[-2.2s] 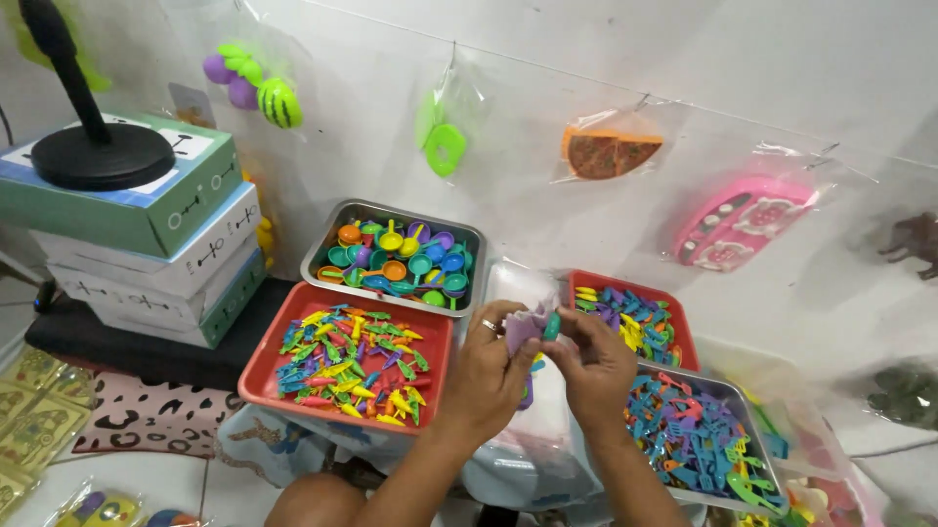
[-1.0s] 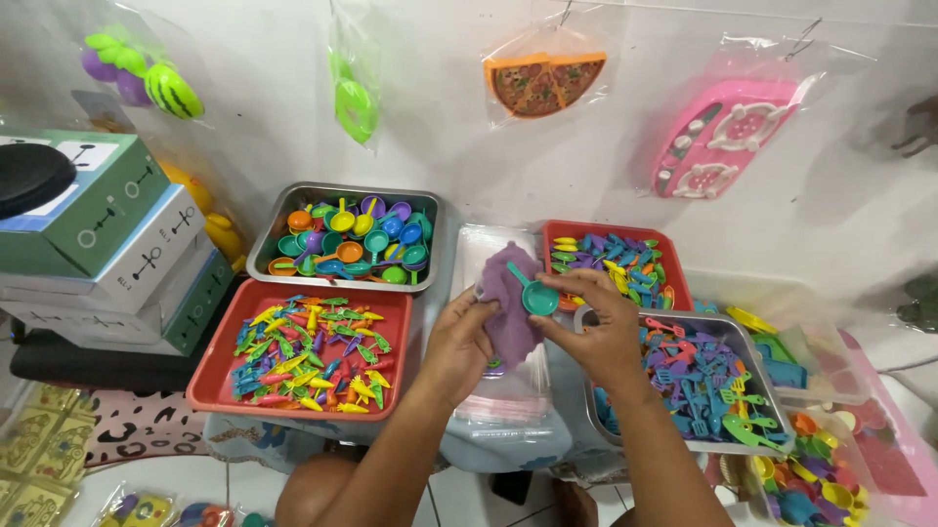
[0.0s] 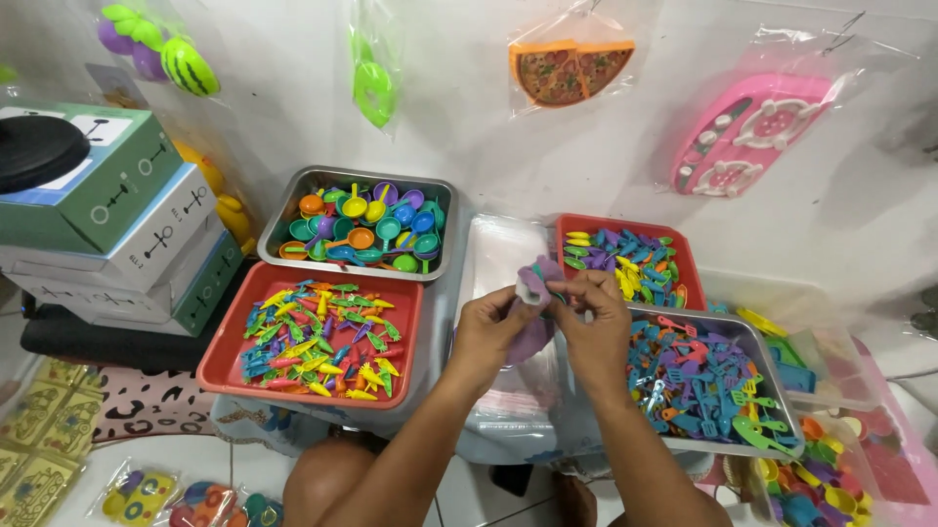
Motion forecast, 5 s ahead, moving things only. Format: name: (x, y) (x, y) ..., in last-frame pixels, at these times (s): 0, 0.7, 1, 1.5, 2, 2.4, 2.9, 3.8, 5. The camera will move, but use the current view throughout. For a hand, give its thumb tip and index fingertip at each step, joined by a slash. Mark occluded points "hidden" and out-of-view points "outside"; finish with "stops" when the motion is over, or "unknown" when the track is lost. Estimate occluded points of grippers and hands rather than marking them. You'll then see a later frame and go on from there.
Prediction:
purple cloth: (532, 310) (501, 297) (475, 285) (535, 323) (587, 300) (570, 307) (562, 311) (529, 296) (551, 281)
teal toy pan: (539, 272) (540, 295) (525, 323) (525, 334) (524, 346) stops
left hand: (538, 306)/(540, 292) (495, 273)/(500, 281) (473, 268)/(470, 270) (511, 311)/(511, 300) (340, 306)/(352, 289) (361, 313)/(353, 292) (371, 312)/(375, 308) (520, 313)/(526, 308) (521, 289)/(530, 276)
right hand: (542, 298)/(548, 286) (537, 296)/(544, 284) (537, 306)/(536, 298) (563, 302)/(556, 298) (625, 277)/(615, 260) (606, 284)/(593, 270) (594, 285)/(583, 274) (586, 299)/(537, 303) (546, 294)/(553, 279)

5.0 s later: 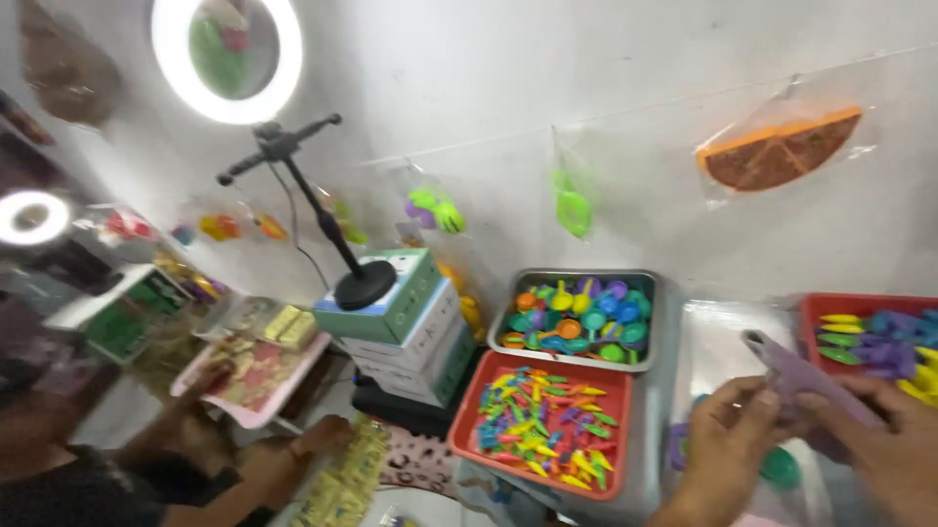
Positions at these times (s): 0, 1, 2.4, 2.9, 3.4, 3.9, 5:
purple cloth: (806, 389) (798, 375) (904, 385) (787, 451) (801, 369) (782, 337) (782, 337)
purple toy stove with green burners: (680, 446) (680, 446) (680, 446) (680, 446) (680, 446) (707, 446) (716, 419)
small green toy vegetables: hidden (786, 405) hidden hidden hidden (708, 420) hidden
left hand: (760, 400)/(771, 385) (775, 417)/(780, 395) (757, 438)/(759, 400) (765, 447)/(743, 425) (713, 420)/(704, 405) (710, 471)/(693, 422) (676, 453)/(713, 438)
right hand: (803, 405)/(810, 387) (824, 392)/(806, 411) outside/(925, 359) (828, 428)/(816, 409) (816, 335)/(814, 329) (742, 476)/(730, 429) (754, 477)/(754, 471)

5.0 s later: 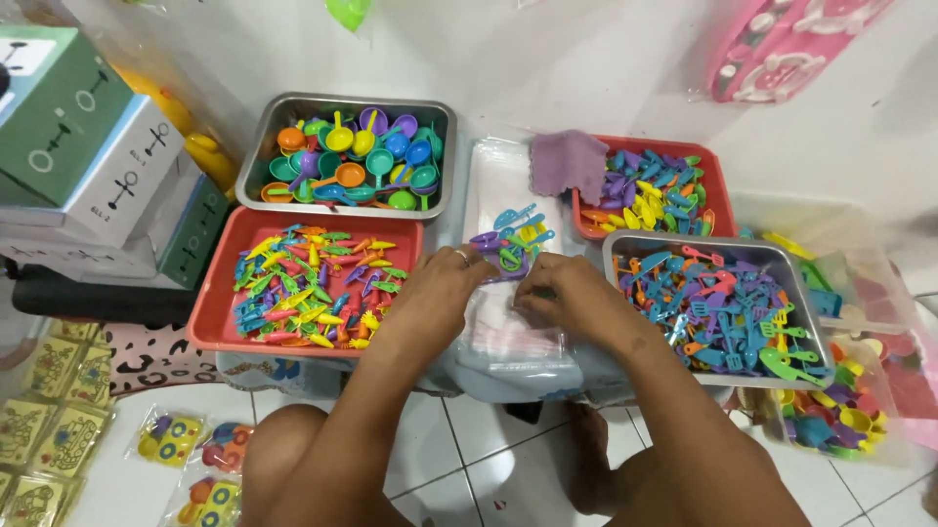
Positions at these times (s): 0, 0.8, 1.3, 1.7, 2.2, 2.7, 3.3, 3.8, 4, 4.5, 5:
purple toy stove with green burners: (501, 256) (492, 259) (517, 236) (500, 268) (500, 268) (500, 268) (500, 268) (500, 268) (500, 268) (500, 268) (466, 268)
clear plastic bag: hidden (516, 311) (517, 280) (476, 258) (550, 312) (558, 271) (571, 250) (555, 273) (512, 247) (439, 227) (429, 220)
left hand: (456, 295)/(491, 275) (499, 311)/(509, 307) (496, 243)/(503, 241) (450, 190)/(457, 188) (538, 260)/(543, 245) (600, 302)/(558, 230) (529, 258)/(564, 248) (541, 276)/(542, 249) (474, 226)/(478, 214) (418, 202)/(426, 193) (411, 196)/(420, 188)
right hand: (522, 306)/(522, 300) (517, 287)/(511, 272) (528, 270)/(515, 257) (586, 278)/(521, 217) (574, 283)/(559, 272) (565, 266)/(563, 231) (613, 249)/(570, 257) (587, 252)/(578, 236) (569, 251)/(566, 228) (545, 266)/(542, 240) (486, 285)/(473, 234)

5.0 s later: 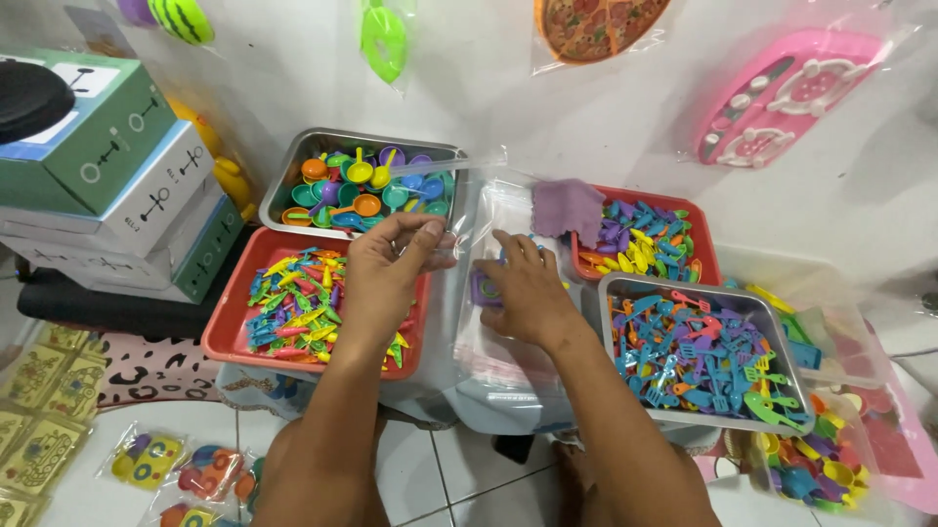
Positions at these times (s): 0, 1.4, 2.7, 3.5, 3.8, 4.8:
purple toy stove with green burners: (488, 287) (691, 237) (622, 283) hidden (590, 335) (531, 349)
clear plastic bag: (447, 249) (523, 318) (537, 322) (540, 322) (544, 313) (537, 292)
left hand: (433, 226)/(441, 219) (535, 283)/(536, 272) (549, 302)/(553, 289) (538, 285)/(548, 275) (536, 284)/(549, 269) (527, 273)/(532, 280)
right hand: (492, 315)/(483, 266) (668, 271)/(678, 235) (601, 283)/(605, 238) (563, 314)/(569, 261) (566, 300)/(564, 273) (576, 294)/(575, 278)

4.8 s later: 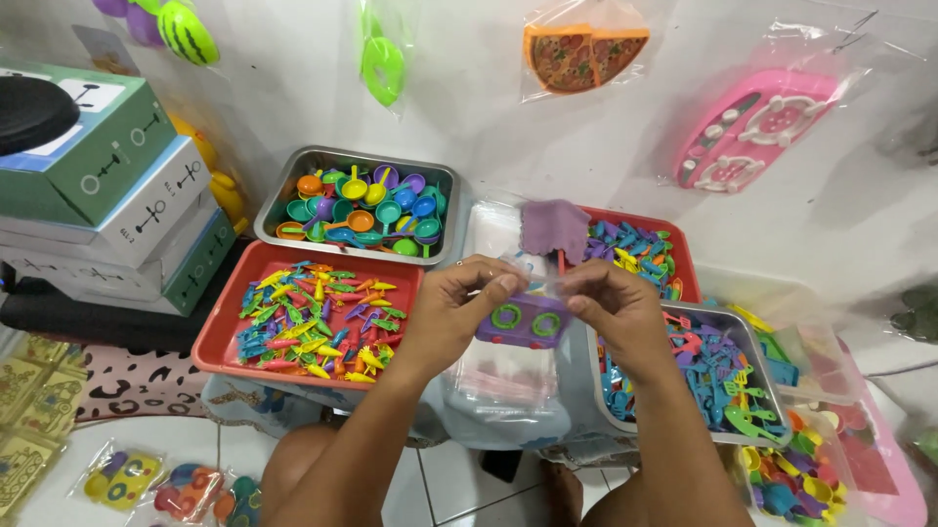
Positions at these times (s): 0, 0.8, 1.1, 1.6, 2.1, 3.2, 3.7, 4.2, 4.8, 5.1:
purple toy stove with green burners: (523, 321) (505, 341) (506, 343) (533, 323) (505, 329) (477, 351) (472, 348) (464, 349) (472, 347) (487, 322)
clear plastic bag: (525, 300) (515, 307) (529, 298) (541, 283) (521, 290) (485, 284) (476, 286) (467, 288) (483, 286) (509, 277)
bunch of blue toy utensils: (522, 264) (522, 264) (522, 264) (522, 264) (522, 264) (522, 264) (505, 270) (500, 266) (576, 257) (658, 264)
left hand: (516, 282)/(521, 288) (510, 274)/(525, 275) (508, 293)/(517, 247) (525, 291)/(522, 274) (512, 277)/(506, 272) (452, 237)/(457, 230) (467, 238)/(473, 232) (460, 235)/(467, 232) (489, 238)/(499, 229) (504, 260)/(515, 246)
right hand: (562, 303)/(560, 288) (541, 325)/(545, 308) (556, 318)/(558, 310) (562, 307)/(564, 282) (521, 321)/(521, 314) (522, 335)/(516, 312) (543, 268)/(530, 262) (556, 261)/(554, 247) (611, 251)/(609, 240) (668, 261)/(662, 251)

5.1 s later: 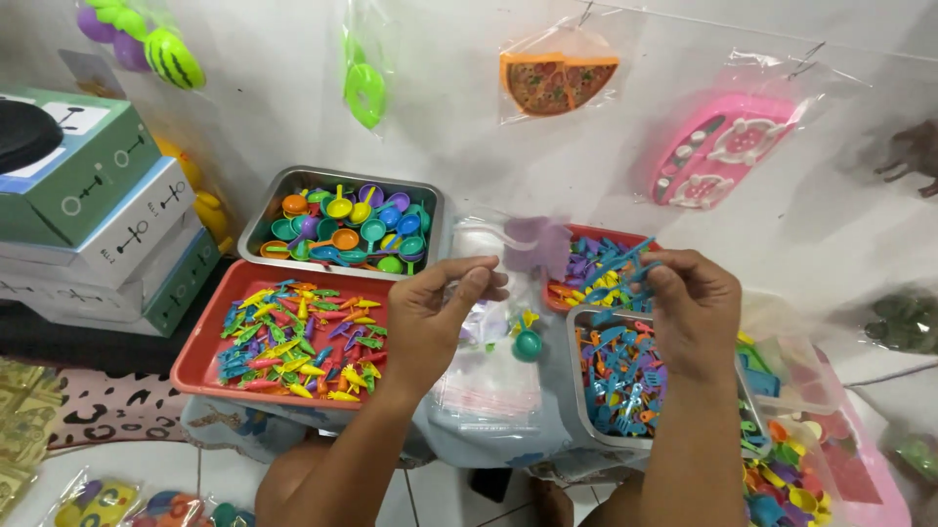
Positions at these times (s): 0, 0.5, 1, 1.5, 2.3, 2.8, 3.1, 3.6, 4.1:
purple toy stove with green burners: (471, 334) (482, 366) (484, 355) (489, 355) (485, 368) (476, 361) (496, 352) (504, 356) (500, 360)
clear plastic bag: (491, 290) (503, 316) (508, 309) (512, 312) (515, 320) (506, 313) (531, 295) (528, 295) (522, 284)
bunch of blue toy utensils: (619, 274) (627, 272) (589, 285) (590, 273) (546, 301) (512, 292) (539, 281) (528, 295) (521, 294)
left hand: (486, 273)/(497, 259) (521, 301)/(525, 286) (502, 292)/(498, 272) (516, 303)/(518, 288) (517, 308)/(522, 294) (496, 288)/(500, 271) (516, 351)/(520, 317) (522, 333)/(524, 325) (515, 345)/(513, 336)
right hand: (646, 272)/(640, 262) (653, 280)/(663, 267) (620, 307)/(638, 291) (623, 272)/(634, 263) (563, 290)/(571, 269) (518, 313)/(530, 277) (562, 294)/(567, 283) (552, 294)/(552, 272) (549, 294)/(548, 264)

